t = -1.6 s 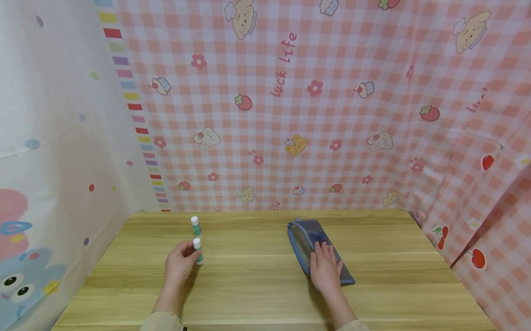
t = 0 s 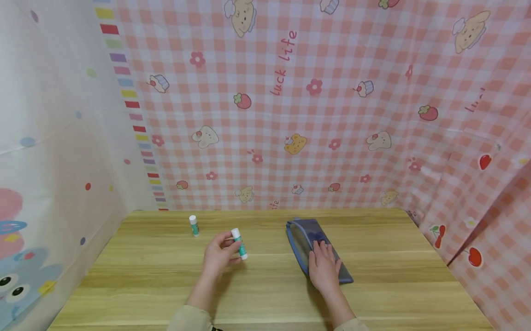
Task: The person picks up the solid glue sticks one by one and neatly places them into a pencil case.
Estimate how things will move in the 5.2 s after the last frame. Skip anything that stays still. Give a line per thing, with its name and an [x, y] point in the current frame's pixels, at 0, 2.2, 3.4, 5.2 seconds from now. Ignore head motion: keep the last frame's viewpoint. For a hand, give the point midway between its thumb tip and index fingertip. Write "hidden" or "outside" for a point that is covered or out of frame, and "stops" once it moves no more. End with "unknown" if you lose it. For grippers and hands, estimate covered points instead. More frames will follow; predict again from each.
green and white glue stick: [239, 244] [293, 251] [306, 252] [307, 247]
left hand: [239, 235] [291, 241] [296, 244] [265, 231]

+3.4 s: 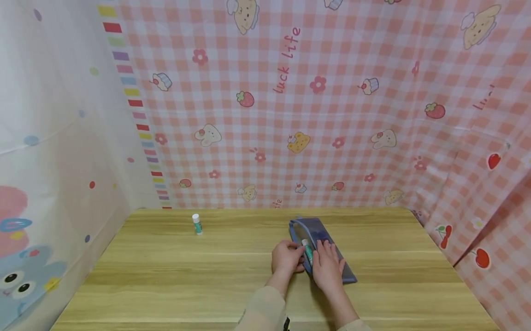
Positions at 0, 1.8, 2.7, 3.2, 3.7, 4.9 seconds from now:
left hand: [299, 243] [268, 230] [247, 217] [239, 216] [223, 217] [198, 218]

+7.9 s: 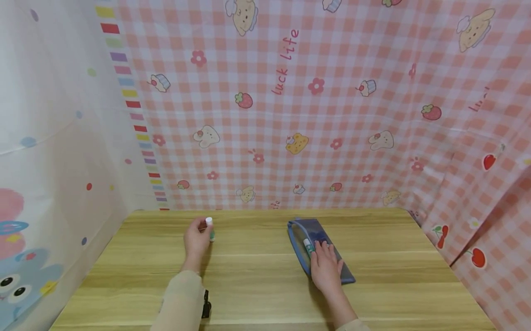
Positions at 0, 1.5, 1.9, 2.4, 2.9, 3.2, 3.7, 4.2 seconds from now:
green and white glue stick: [211, 230] [278, 243] [286, 247] [297, 250] [303, 252] stops
left hand: [211, 220] [274, 231] [283, 236] [292, 238] [297, 240] [299, 241] [294, 239] [284, 236]

